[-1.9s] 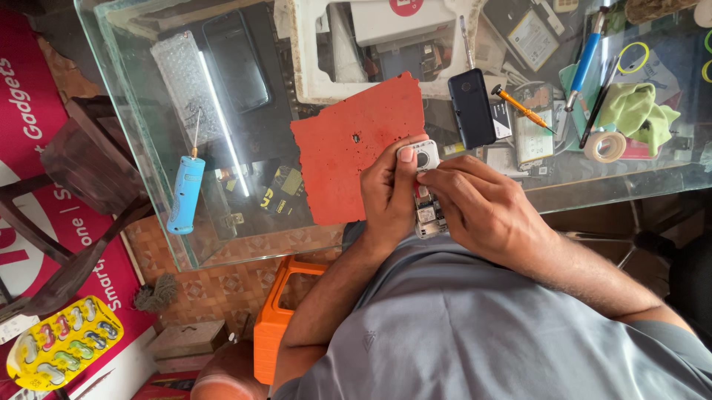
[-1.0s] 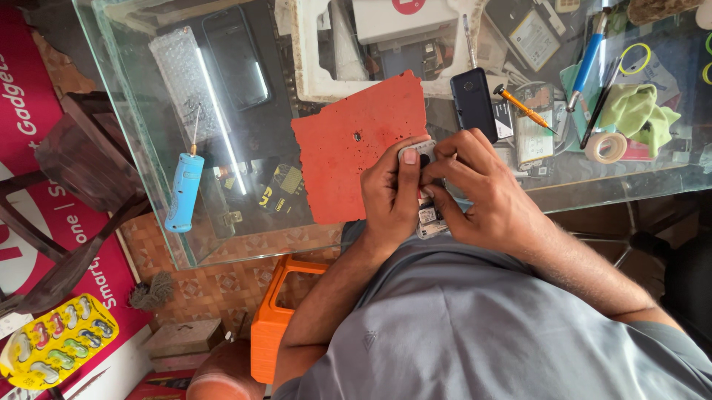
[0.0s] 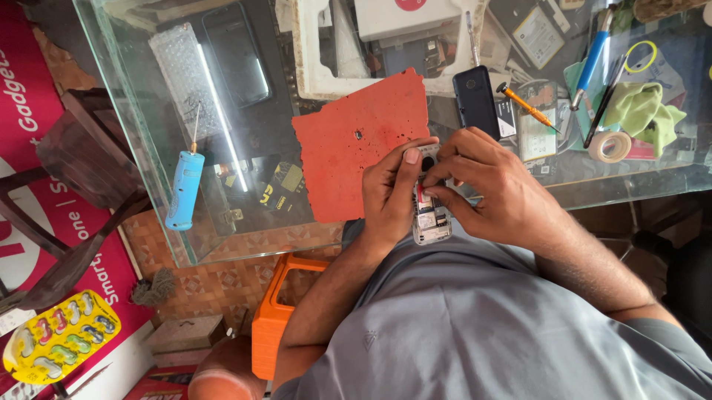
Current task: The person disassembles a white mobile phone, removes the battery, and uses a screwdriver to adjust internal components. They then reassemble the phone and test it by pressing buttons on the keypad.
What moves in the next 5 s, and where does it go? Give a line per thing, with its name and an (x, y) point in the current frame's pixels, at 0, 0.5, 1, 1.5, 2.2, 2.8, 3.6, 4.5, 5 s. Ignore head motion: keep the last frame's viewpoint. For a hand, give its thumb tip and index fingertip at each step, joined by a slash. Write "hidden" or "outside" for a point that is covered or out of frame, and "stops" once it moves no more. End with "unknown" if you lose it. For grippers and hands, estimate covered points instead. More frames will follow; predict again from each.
white mobile phone: (428, 193) (427, 192) (424, 189) (373, 162) (401, 172) (416, 169) (418, 171) (387, 152) (380, 153)
black and white phone battery: (506, 118) (506, 118) (506, 118) (506, 118) (532, 121) (423, 180) (421, 181) (394, 153) (390, 152)
left hand: (413, 153)/(435, 144) (411, 152)/(431, 144) (407, 151)/(424, 139) (356, 142)/(356, 136) (385, 141)/(399, 136) (410, 134)/(422, 126) (411, 137)/(422, 130) (384, 146)/(353, 130) (456, 114)/(456, 116)
right hand: (434, 195)/(430, 182) (431, 196)/(429, 182) (448, 198)/(429, 189) (504, 143)/(503, 103) (541, 116)/(533, 107) (436, 181)/(435, 165) (432, 188)/(421, 161) (501, 110)/(500, 96) (578, 74)/(578, 70)

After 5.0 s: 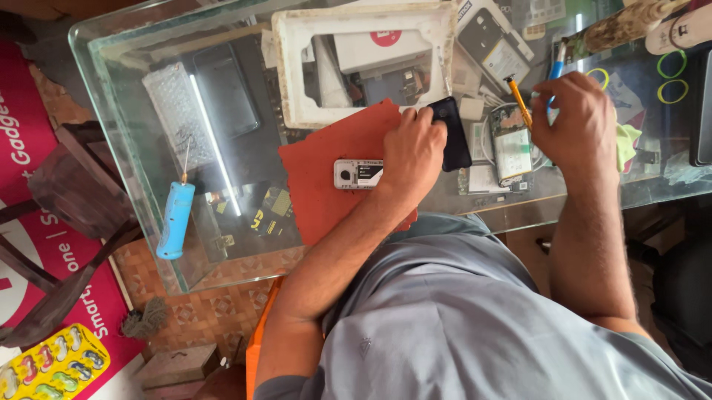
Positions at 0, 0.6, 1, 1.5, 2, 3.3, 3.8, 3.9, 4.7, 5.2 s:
orange precision screwdriver: (521, 104) (537, 119) (550, 138) (549, 156) (544, 158) (425, 207) (303, 278) (284, 286) (243, 279) (253, 259)
left hand: (433, 138)/(433, 139) (423, 138)/(427, 130) (434, 134)/(431, 129) (436, 134)/(437, 136) (431, 124)/(426, 123) (361, 187)/(339, 178) (366, 216)/(336, 207) (366, 216)/(337, 207) (370, 185)/(344, 181) (372, 180)/(349, 175)
right hand: (540, 99)/(540, 95) (518, 110)/(526, 108) (527, 116)/(537, 116) (510, 132)/(521, 122) (511, 129)/(522, 126) (423, 197)/(446, 181) (392, 220)/(425, 224) (389, 220)/(420, 226) (377, 197)/(392, 200) (379, 192)/(390, 195)

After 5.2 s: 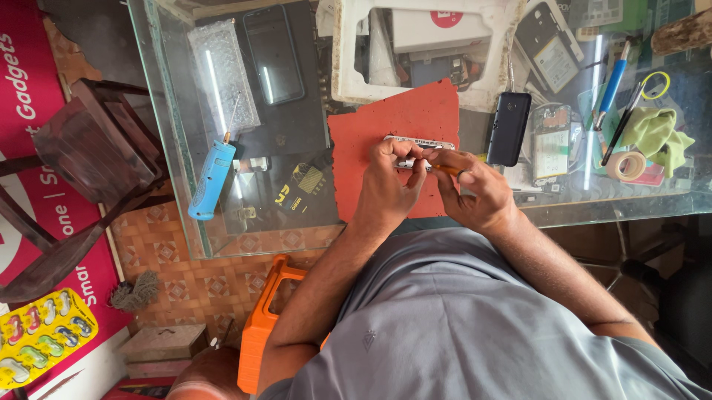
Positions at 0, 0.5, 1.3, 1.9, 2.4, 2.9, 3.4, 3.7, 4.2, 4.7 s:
orange precision screwdriver: (447, 168) (457, 164) (471, 162) (464, 168) (463, 166) (448, 136) (440, 134) (438, 132) (425, 133) (423, 135)
left hand: (424, 160)/(403, 151) (423, 157)/(397, 142) (423, 158)/(393, 145) (426, 166)/(397, 152) (424, 163)/(397, 152) (411, 151)/(419, 120) (401, 156)/(419, 113) (401, 155)/(415, 111) (422, 167)/(404, 119) (426, 171)/(396, 127)
right hand: (437, 170)/(462, 168) (444, 166)/(480, 169) (455, 166)/(504, 161) (450, 171)/(496, 172) (449, 170)/(492, 173) (445, 143)/(470, 132) (440, 141)/(460, 125) (438, 140)/(457, 124) (422, 140)/(440, 122) (420, 148)/(441, 132)

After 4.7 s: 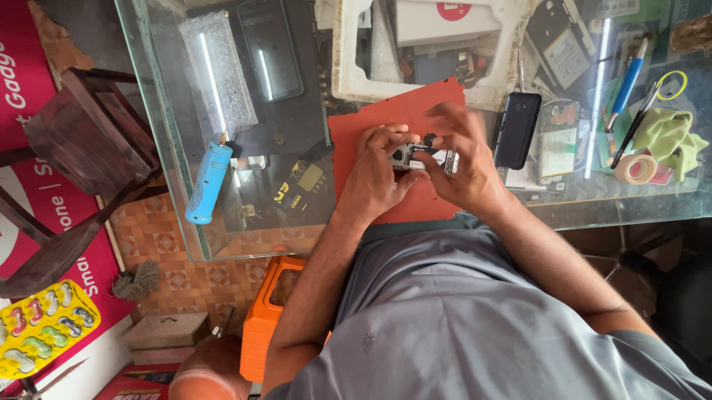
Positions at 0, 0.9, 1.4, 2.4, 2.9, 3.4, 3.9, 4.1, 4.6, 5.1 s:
black and white phone battery: (426, 159) (424, 157) (431, 155) (426, 142) stops
orange precision screwdriver: (428, 142) (433, 142) (482, 129) (494, 155) (467, 176) (499, 201) (478, 208) (461, 213) (439, 162) (434, 160)
left hand: (430, 176)/(400, 132) (429, 173)/(400, 133) (433, 174)/(407, 137) (450, 184)/(445, 175) (444, 191)/(440, 187) (432, 196)/(409, 187) (434, 194)/(409, 180) (428, 188)/(405, 176) (401, 171)/(403, 144) (405, 165)/(402, 147)
right hand: (425, 154)/(448, 141) (423, 149)/(440, 140) (459, 132)/(490, 108) (491, 160)/(485, 148) (468, 191)/(453, 187) (487, 203)/(550, 198) (465, 214)/(507, 206) (453, 210)/(476, 216) (440, 164)/(456, 164) (436, 162)/(450, 155)

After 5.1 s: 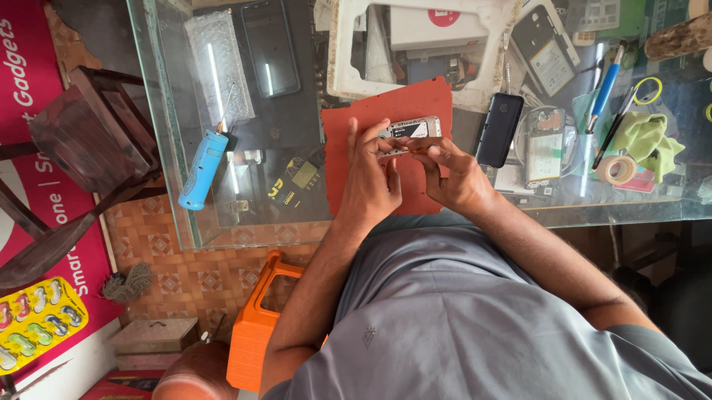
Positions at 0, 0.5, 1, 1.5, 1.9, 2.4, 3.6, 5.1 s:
orange precision screwdriver: (418, 151) (412, 144) (414, 150) (414, 148) (406, 152) (413, 152) (602, 131) (498, 149)
dark blue phone back cover: (500, 130) (500, 130) (500, 130) (500, 130) (500, 130) (500, 130) (502, 119) (516, 90)
left hand: (392, 158)/(388, 138) (403, 151)/(385, 122) (403, 152)/(384, 126) (403, 155)/(383, 126) (402, 151)/(380, 126) (403, 154)/(382, 126) (473, 114)/(471, 108) (416, 162)/(417, 155)
right hand: (422, 154)/(432, 144) (413, 162)/(426, 142) (403, 154)/(417, 139) (402, 146)/(415, 132) (403, 171)/(414, 161) (402, 159)/(410, 149) (578, 133)/(653, 134) (477, 155)/(531, 146)

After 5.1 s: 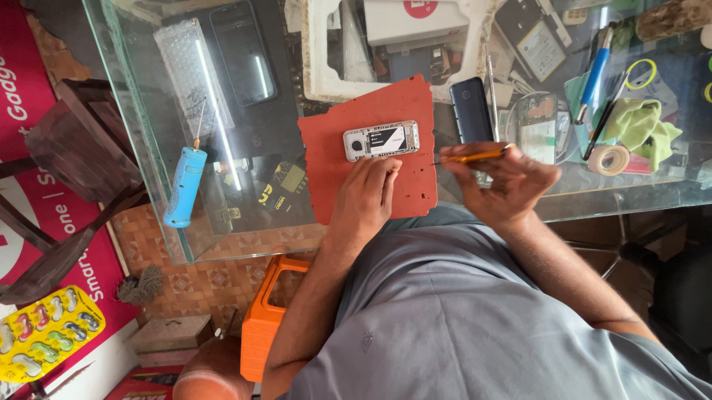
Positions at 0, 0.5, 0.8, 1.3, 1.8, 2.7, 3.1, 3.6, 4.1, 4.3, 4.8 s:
white mobile phone: (382, 140) (382, 140) (382, 140) (382, 140) (382, 140) (382, 140) (390, 138) (390, 138) (402, 141) stops
black and white phone battery: (387, 140) (387, 140) (387, 140) (387, 140) (387, 140) (387, 140) (397, 137) (395, 138) (411, 140) (408, 146) (414, 143)
orange precision screwdriver: (474, 157) (505, 140) (501, 147) (501, 190) (480, 197) (430, 111) (421, 111) (425, 110) hidden hidden hidden
left hand: (394, 170)/(395, 163) (414, 169)/(405, 171) (408, 169)/(406, 167) (423, 181)/(404, 172) (426, 190)/(396, 180) (393, 139)/(397, 100) (426, 152)/(394, 111) (424, 151)/(396, 117) (420, 148)/(411, 121) (416, 150)/(396, 121) (419, 149)/(398, 121)
right hand: (455, 162)/(505, 155) (487, 146)/(553, 130) (480, 154)/(540, 140) (472, 194)/(544, 185) (458, 199)/(507, 199) (432, 118)/(447, 106) (421, 116)/(443, 107) (424, 117)/(448, 103) (411, 142)/(415, 100) (425, 138)/(445, 112) (407, 128)/(421, 99)

